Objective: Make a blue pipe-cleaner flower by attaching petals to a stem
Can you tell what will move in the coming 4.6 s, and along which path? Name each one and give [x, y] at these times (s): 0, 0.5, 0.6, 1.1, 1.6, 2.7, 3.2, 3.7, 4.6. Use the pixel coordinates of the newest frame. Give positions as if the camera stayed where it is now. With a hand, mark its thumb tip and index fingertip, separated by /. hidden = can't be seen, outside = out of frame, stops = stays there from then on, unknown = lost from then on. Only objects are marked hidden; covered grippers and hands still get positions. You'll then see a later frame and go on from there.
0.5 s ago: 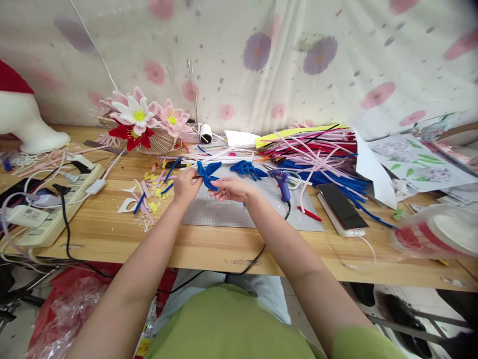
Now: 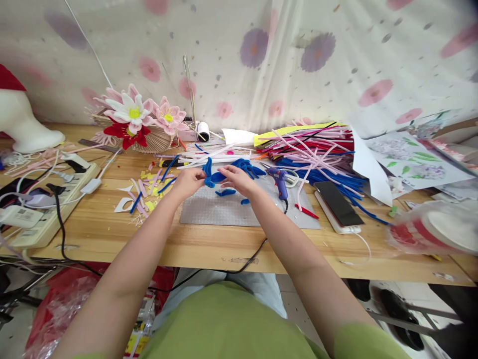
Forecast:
blue pipe-cleaner flower on a stem: [211, 176] [212, 176] [212, 174] [216, 182] [216, 181] [197, 174] [193, 176] [200, 176] [205, 179]
blue pipe-cleaner petal: [226, 192] [226, 192] [226, 192] [226, 192] [226, 192] [226, 192] [226, 192] [229, 185] [217, 185]
blue pipe-cleaner petal: [245, 201] [245, 201] [245, 201] [245, 201] [245, 201] [246, 193] [240, 174] hidden hidden
left hand: [207, 178]/[206, 180] [207, 177]/[208, 178] [208, 176]/[208, 176] [211, 185]/[211, 183] [210, 184]/[211, 182] [204, 177]/[205, 179] [198, 181]/[199, 181] [206, 184]/[204, 185] [211, 189]/[206, 199]
right hand: [217, 170]/[218, 173] [220, 164]/[222, 168] [228, 164]/[228, 167] [229, 169]/[232, 175] [229, 167]/[234, 172] [254, 195]/[252, 192] [240, 179]/[236, 174] [228, 183]/[228, 186] [219, 183]/[219, 182]

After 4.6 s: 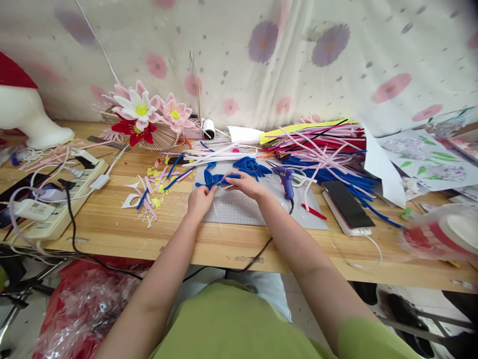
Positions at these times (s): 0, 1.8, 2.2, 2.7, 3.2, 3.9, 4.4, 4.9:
purple hot glue gun: [285, 177] [285, 176] [286, 166] [244, 184] stops
blue pipe-cleaner petal: [223, 182] [210, 185] stops
left hand: [216, 187]/[211, 197] [218, 186]/[213, 185] stops
right hand: [224, 181]/[225, 179] [283, 180]/[287, 181] [274, 170]/[272, 170] [237, 190]/[242, 190] stops

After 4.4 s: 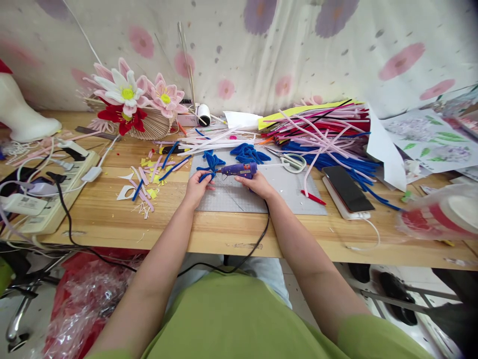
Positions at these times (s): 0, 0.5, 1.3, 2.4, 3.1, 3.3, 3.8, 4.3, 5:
purple hot glue gun: [240, 171] [241, 171] [242, 170] [242, 170] [242, 169] [243, 170] [267, 160] [288, 161] [286, 166]
blue pipe-cleaner petal: [205, 175] [205, 175] [205, 174] [205, 175] [205, 175] [205, 174] [204, 174] [190, 169] [186, 169]
left hand: [214, 174]/[210, 174] [213, 174]/[209, 174] [213, 175]/[210, 173] [213, 174]/[210, 174] [213, 174]/[210, 173] [213, 174]/[210, 174] [212, 173]/[208, 172] [191, 166]/[191, 165] [187, 166]/[185, 164]
right hand: [234, 178]/[239, 177] [234, 178]/[239, 177] [235, 177]/[239, 176] [237, 177]/[241, 177] [237, 177]/[240, 176] [236, 178]/[239, 177] [257, 164]/[261, 167] [278, 166]/[282, 168] [242, 179]/[246, 181]

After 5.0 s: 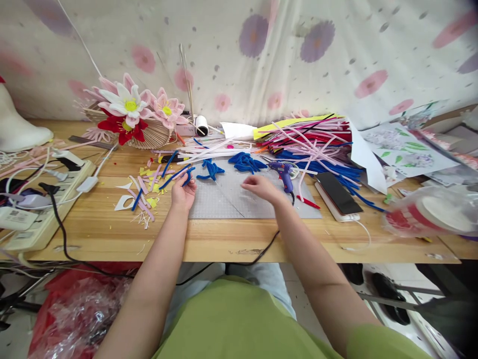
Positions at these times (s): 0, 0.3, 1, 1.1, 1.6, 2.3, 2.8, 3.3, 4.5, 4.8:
blue pipe-cleaner flower on a stem: [211, 170] [211, 170] [232, 145] [229, 149] [224, 173] [216, 176] [215, 177] [215, 178] stops
blue pipe-cleaner petal: [187, 177] [186, 179] [203, 180] [205, 180] [209, 180] hidden hidden hidden hidden hidden
left hand: [188, 174]/[187, 173] [186, 176]/[186, 175] [205, 181]/[200, 176] [207, 180]/[202, 176] [217, 182]/[210, 176] [217, 183]/[209, 178] [218, 183]/[210, 177] [219, 182]/[210, 178] [217, 181]/[208, 177] [217, 182]/[203, 175]
right hand: [242, 186]/[245, 188] [211, 179]/[216, 180] [228, 158]/[230, 156] [227, 160]/[231, 160] [226, 174]/[226, 175] [223, 175]/[219, 177] [223, 175]/[218, 177] [222, 177]/[219, 180] [216, 178]/[217, 178] [216, 180]/[218, 181]

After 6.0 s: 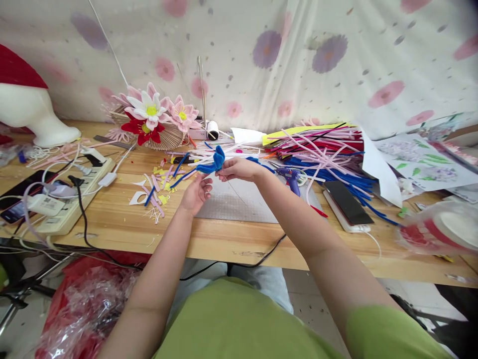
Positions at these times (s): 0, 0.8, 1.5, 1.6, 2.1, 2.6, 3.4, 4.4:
blue pipe-cleaner flower on a stem: [214, 163] [213, 167] [208, 167] [210, 167] [210, 171] [208, 169] [219, 164] [221, 174]
left hand: [203, 171]/[210, 174] [219, 173]/[216, 177] [214, 172]/[210, 176] [216, 173]/[213, 176] [219, 175]/[219, 176] [217, 173]/[215, 173] [214, 170]/[211, 174] [214, 178]/[213, 180]
right hand: [217, 175]/[217, 175] [217, 176]/[218, 178] [223, 172]/[228, 175] [217, 177]/[221, 175] [213, 184]/[219, 184] [219, 180]/[221, 178] stops

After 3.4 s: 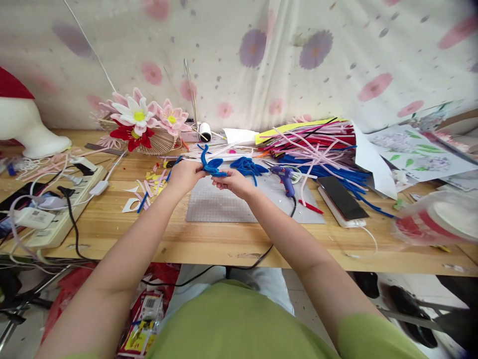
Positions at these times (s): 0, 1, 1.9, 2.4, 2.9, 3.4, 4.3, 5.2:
blue pipe-cleaner flower on a stem: [211, 167] [213, 177] [214, 179] [217, 182] [214, 186] [213, 178] [213, 177] [209, 172]
left hand: [206, 173]/[203, 177] [206, 181]/[206, 183] [210, 186]/[208, 187] [211, 188]/[212, 193] [206, 191]/[209, 195] [210, 186]/[211, 185] [210, 188]/[211, 187] [209, 182]/[208, 184]

